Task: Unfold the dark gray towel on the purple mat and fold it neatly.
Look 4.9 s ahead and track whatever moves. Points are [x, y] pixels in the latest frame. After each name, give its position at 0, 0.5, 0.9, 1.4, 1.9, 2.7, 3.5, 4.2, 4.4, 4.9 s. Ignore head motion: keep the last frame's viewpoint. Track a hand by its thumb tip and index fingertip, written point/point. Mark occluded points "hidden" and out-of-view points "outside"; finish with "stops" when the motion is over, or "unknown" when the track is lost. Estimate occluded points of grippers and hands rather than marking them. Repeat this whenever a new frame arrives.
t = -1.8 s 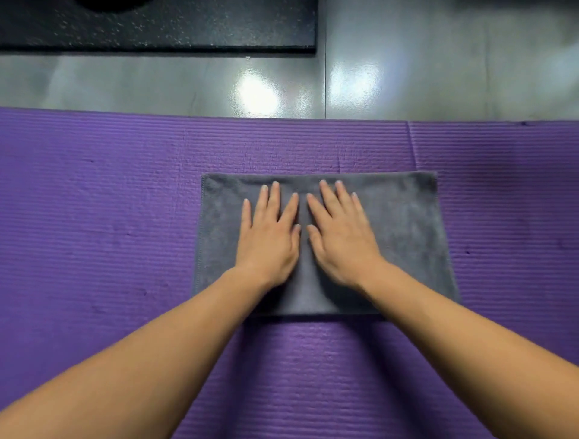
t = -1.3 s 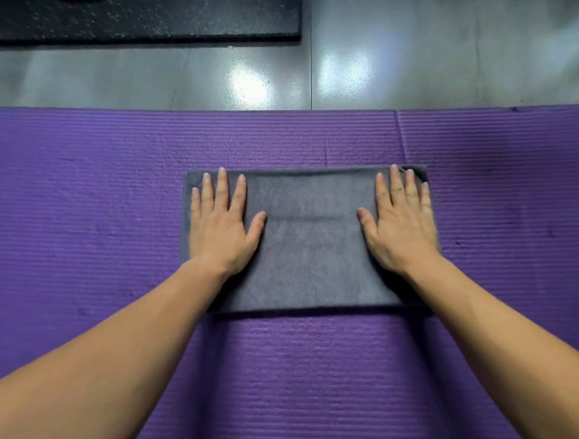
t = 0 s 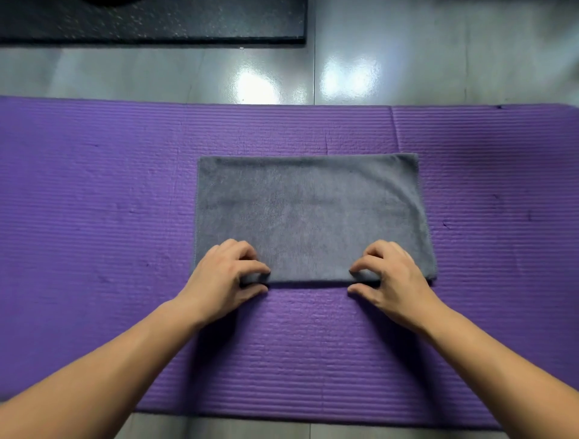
dark gray towel with white logo: [312, 219] [313, 218] [311, 207] [314, 189] [315, 187] [310, 183] [313, 181] [303, 184] [308, 181] [313, 171]
left hand: [266, 290]/[266, 273] [270, 288]/[267, 269] [258, 250]/[252, 248] [259, 159]/[250, 159] [262, 160]/[249, 163] [220, 151]/[204, 164] [200, 167]/[195, 174] [279, 189]/[272, 160] [285, 188]/[272, 157] [284, 183]/[268, 152]
right hand: [348, 290]/[355, 274] [352, 276]/[357, 274] [359, 252]/[365, 253] [343, 162]/[350, 159] [341, 159]/[351, 148] [301, 195]/[305, 166] [300, 194]/[304, 164] [300, 192]/[299, 165] [366, 164]/[376, 153] [405, 138]/[412, 143]

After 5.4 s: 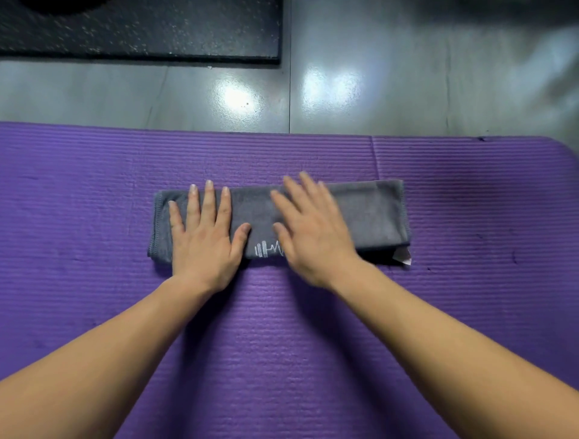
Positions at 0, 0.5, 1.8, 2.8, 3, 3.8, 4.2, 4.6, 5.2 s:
dark gray towel with white logo: [273, 222] [273, 222] [267, 215] [324, 218] [324, 217] [310, 228] [316, 244] [327, 248] [329, 253]
left hand: [246, 223]/[222, 189] [233, 228]/[211, 192] [215, 227]/[236, 196] [280, 222]/[279, 185] [284, 226]/[272, 185] [269, 213]/[253, 220] [303, 254]/[280, 202] [323, 244]/[299, 223] [318, 218]/[285, 234]
right hand: [282, 223]/[285, 194] [357, 223]/[370, 187] [269, 188]/[247, 191] [307, 233]/[301, 212] [299, 240]/[308, 215] [265, 286]/[290, 223] [331, 236]/[318, 228] [350, 207]/[345, 220] [343, 233]/[368, 237]

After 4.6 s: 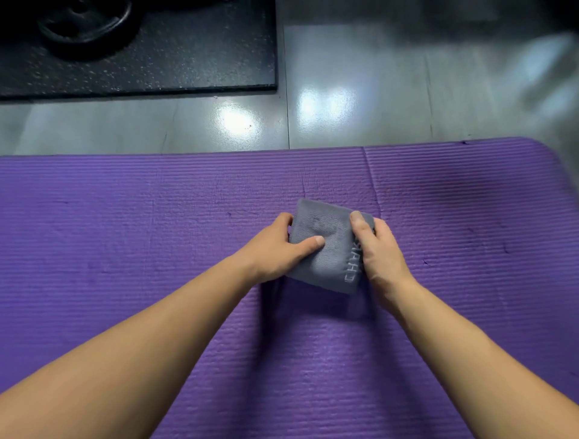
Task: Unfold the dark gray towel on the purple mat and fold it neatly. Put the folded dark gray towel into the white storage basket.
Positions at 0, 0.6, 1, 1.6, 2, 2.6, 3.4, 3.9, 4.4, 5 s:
dark gray towel with white logo: [329, 246] [331, 253] [330, 251] [327, 278] [252, 325] hidden hidden outside outside outside
left hand: [325, 244]/[303, 228] [319, 221]/[291, 239] [322, 219]/[289, 241] [309, 259]/[302, 287] [50, 369]/[148, 378] unknown
right hand: [346, 208]/[344, 222] [343, 234]/[367, 238] [338, 233]/[352, 246] [340, 255]/[345, 256] [206, 307]/[252, 276] unknown

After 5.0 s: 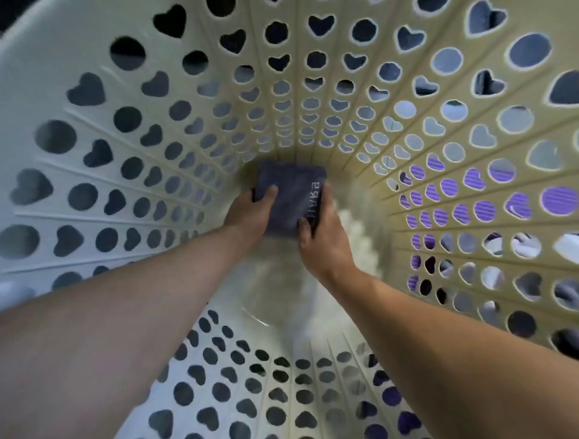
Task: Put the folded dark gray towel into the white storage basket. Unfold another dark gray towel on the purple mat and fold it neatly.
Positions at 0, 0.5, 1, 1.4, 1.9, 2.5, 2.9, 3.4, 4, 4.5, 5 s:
dark gray towel with white logo: [567, 292] [567, 292] [567, 292] [567, 292] [567, 292] [528, 335] outside outside outside outside outside
left hand: [278, 181]/[272, 196] [273, 182]/[268, 194] [275, 193]/[259, 182] [489, 249]/[447, 228] outside outside outside unknown
right hand: [305, 222]/[325, 183] [299, 218]/[323, 183] [326, 246]/[332, 221] outside outside outside outside unknown

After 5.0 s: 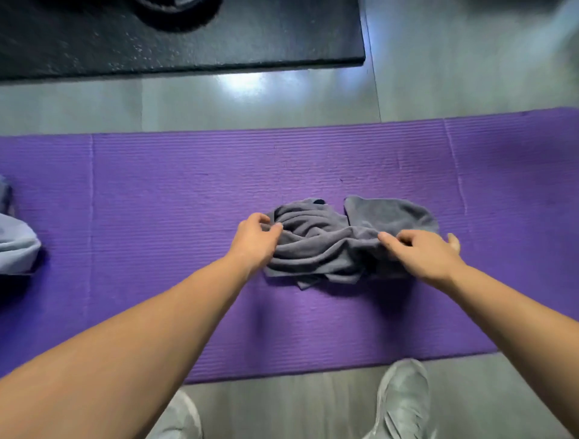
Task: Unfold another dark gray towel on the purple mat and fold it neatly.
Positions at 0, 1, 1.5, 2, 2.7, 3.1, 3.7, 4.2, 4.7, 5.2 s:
dark gray towel with white logo: [344, 243] [334, 249] [332, 237] [313, 236] [292, 236] [291, 238] [243, 246] [211, 252] stops
left hand: [279, 223]/[271, 223] [284, 209]/[289, 220] [277, 164]/[273, 170] [247, 190]/[239, 197] [198, 191]/[204, 169] [194, 206]/[201, 200] [145, 315]/[142, 317] [103, 326]/[99, 334] [110, 327]/[100, 340] [82, 345]/[86, 338]
right hand: [380, 231]/[401, 258] [293, 189]/[300, 200] [282, 162]/[281, 175] [260, 156]/[264, 152] [236, 173]/[243, 189] [251, 152]/[258, 165] [139, 137]/[145, 140] [100, 162]/[111, 166] [135, 182]/[153, 179] [127, 165]/[141, 170]

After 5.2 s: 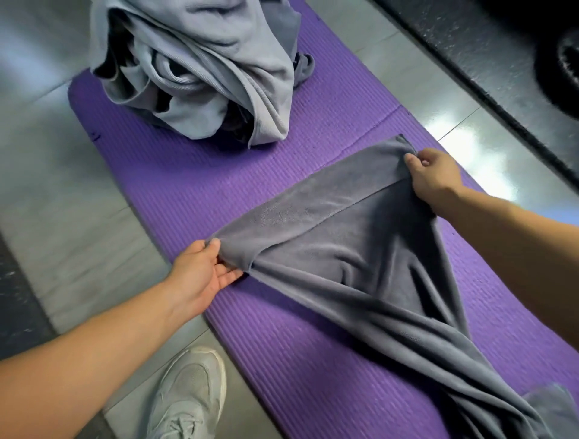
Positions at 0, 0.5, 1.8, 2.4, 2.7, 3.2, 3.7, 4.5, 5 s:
dark gray towel with white logo: [394, 303] [386, 292] [408, 302] [442, 319] [477, 358] [490, 365] [506, 376] [489, 363] [533, 405]
left hand: [218, 241]/[225, 238] [222, 245]/[228, 243] [411, 234]/[403, 200] [443, 233]/[397, 214] [542, 338]/[543, 341] [493, 273]/[493, 277] [544, 301]/[534, 301] [564, 405]/[552, 374] outside/[567, 385]
right hand: [411, 156]/[413, 171] [399, 154]/[405, 165] [457, 275]/[475, 284] [534, 328]/[545, 335] [544, 341]/[542, 343] outside outside outside outside

